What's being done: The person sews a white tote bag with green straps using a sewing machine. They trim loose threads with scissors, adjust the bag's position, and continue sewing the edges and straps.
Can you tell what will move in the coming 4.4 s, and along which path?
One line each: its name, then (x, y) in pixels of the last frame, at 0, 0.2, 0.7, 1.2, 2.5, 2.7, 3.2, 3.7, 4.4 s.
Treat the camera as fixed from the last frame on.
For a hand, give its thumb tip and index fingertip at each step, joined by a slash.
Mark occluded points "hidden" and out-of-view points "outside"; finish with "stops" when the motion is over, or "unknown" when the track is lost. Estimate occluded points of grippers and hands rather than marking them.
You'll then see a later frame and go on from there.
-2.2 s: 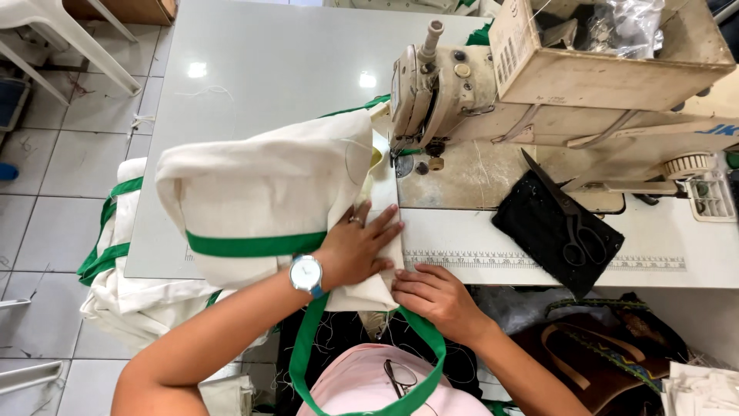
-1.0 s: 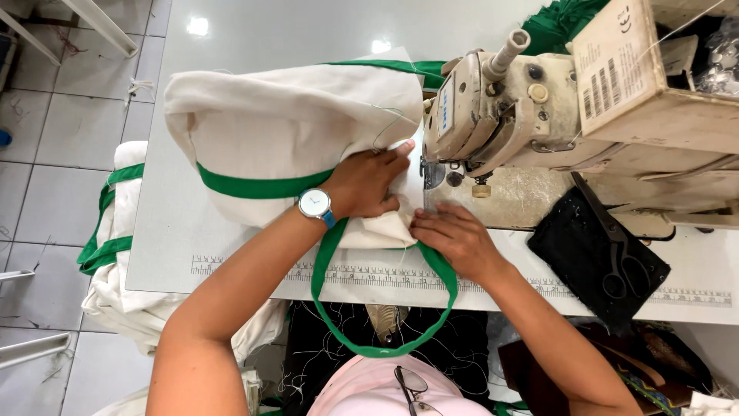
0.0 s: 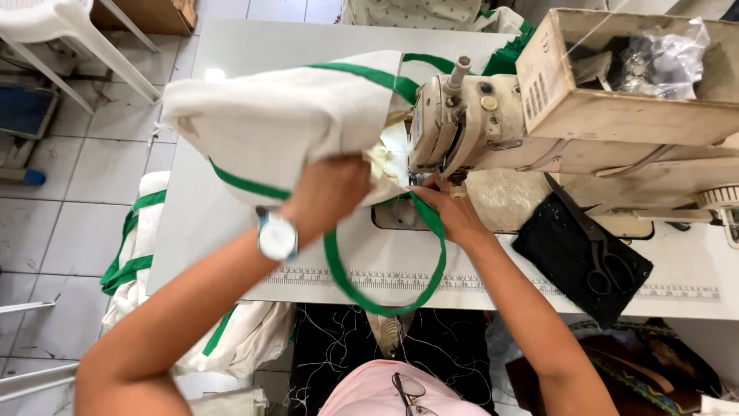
white tote bag with green straps: (294, 133) (311, 178) (303, 185) (310, 179) (296, 219) (297, 230) (297, 230) (300, 232) (303, 243)
left hand: (365, 202)/(354, 189) (374, 289)/(369, 292) (374, 285)/(370, 273) (395, 232)/(400, 222) (377, 290)/(366, 287) (381, 307)/(368, 307) (405, 264)/(403, 213) (389, 253)/(404, 218) (391, 248)/(390, 215)
right hand: (410, 203)/(412, 196) (424, 201)/(404, 189) (449, 218)/(432, 218) (408, 259)/(391, 242) (420, 297)/(408, 296) (415, 295)/(406, 285) (387, 307)/(383, 298) (397, 304)/(397, 300) (436, 302)/(422, 296)

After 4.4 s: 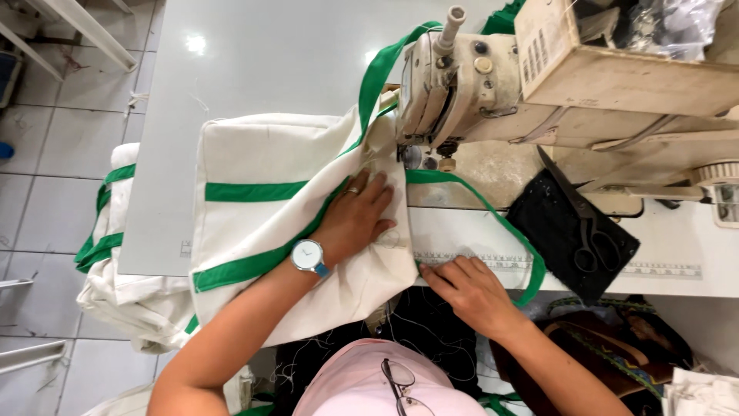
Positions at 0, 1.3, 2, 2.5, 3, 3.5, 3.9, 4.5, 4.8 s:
white tote bag with green straps: (300, 220) (305, 178) (306, 189) (305, 174) (314, 189) (310, 195) (306, 193) stops
left hand: (391, 225)/(391, 191) (326, 237)/(320, 235) (376, 196)/(372, 147) (354, 98)/(346, 100) (325, 103)/(322, 89) (388, 141)/(372, 138) (386, 156)/(385, 152) (378, 121)/(378, 117) (404, 113)/(411, 91)
right hand: (439, 280)/(425, 274) (439, 229)/(422, 225) (402, 249)/(403, 255) (411, 235)/(401, 242) (422, 240)/(410, 239) (418, 239)/(408, 237) (417, 241)/(406, 238) (421, 245)/(410, 243) (418, 243)/(411, 243)

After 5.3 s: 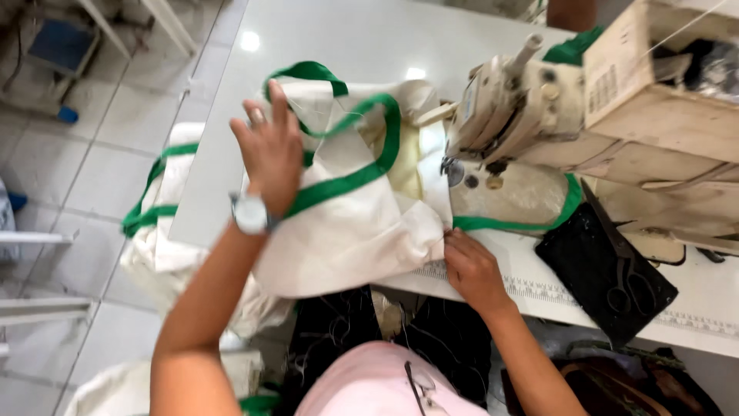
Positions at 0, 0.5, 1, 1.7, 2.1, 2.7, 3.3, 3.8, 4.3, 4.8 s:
white tote bag with green straps: (349, 185) (355, 153) (356, 163) (360, 181) (357, 174) (357, 170) (365, 139) (368, 112) (359, 118) (346, 124)
left hand: (294, 139)/(290, 127) (405, 231)/(416, 197) (387, 210)/(384, 197) (410, 304)/(398, 297) (413, 242)/(411, 215) (407, 245)/(443, 236) (425, 211)/(443, 207) (430, 165)/(441, 155) (432, 150)/(412, 93) (430, 78)/(427, 82)
right hand: (444, 249)/(433, 246) (418, 243)/(417, 244) (420, 250)/(422, 249) (420, 267)/(416, 249) (431, 275)/(425, 272) (436, 271)/(427, 266) (450, 235)/(442, 232) (456, 197)/(448, 194) (453, 197)/(445, 191) (450, 202)/(447, 197)

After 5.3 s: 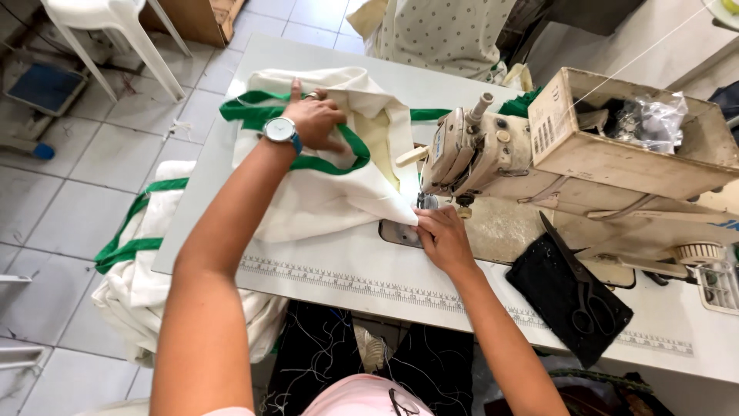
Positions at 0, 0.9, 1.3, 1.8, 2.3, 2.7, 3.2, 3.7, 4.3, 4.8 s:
white tote bag with green straps: (323, 156) (326, 241) (318, 222) (332, 188) (319, 202) (319, 209) (321, 194) (328, 172) (314, 197) (324, 221)
left hand: (349, 147)/(344, 128) (426, 316)/(413, 308) (383, 247)/(375, 224) (397, 219)/(388, 180) (393, 251)/(423, 248) (394, 255)/(412, 240) (402, 243)/(415, 212) (405, 220)/(415, 187) (386, 294)/(355, 271) (409, 258)/(420, 229)
right hand: (414, 223)/(411, 221) (404, 308)/(400, 298) (398, 298)/(389, 293) (400, 285)/(392, 288) (401, 292)/(394, 288) (408, 301)/(400, 295) (414, 276)/(407, 271) (421, 251)/(413, 244) (416, 257)/(411, 243) (423, 284)/(410, 278)

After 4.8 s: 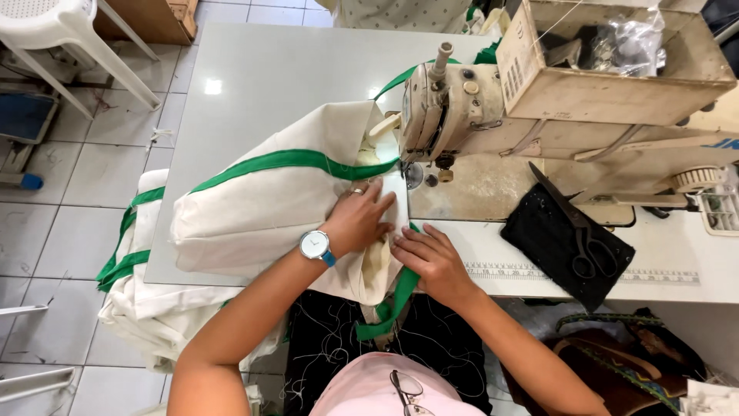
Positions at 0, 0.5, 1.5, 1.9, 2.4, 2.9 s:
white tote bag with green straps: (294, 206) (291, 204) (294, 185) (296, 195) (292, 187) (291, 176)
left hand: (392, 229)/(398, 198) (388, 234)/(394, 214) (385, 223)/(399, 208) (387, 242)/(403, 212) (378, 244)/(398, 213) (377, 235)/(396, 208)
right hand: (404, 255)/(391, 250) (402, 248)/(391, 249) (432, 202)/(423, 204) (447, 192)/(451, 194) (438, 192)/(447, 200) (463, 202)/(462, 192)

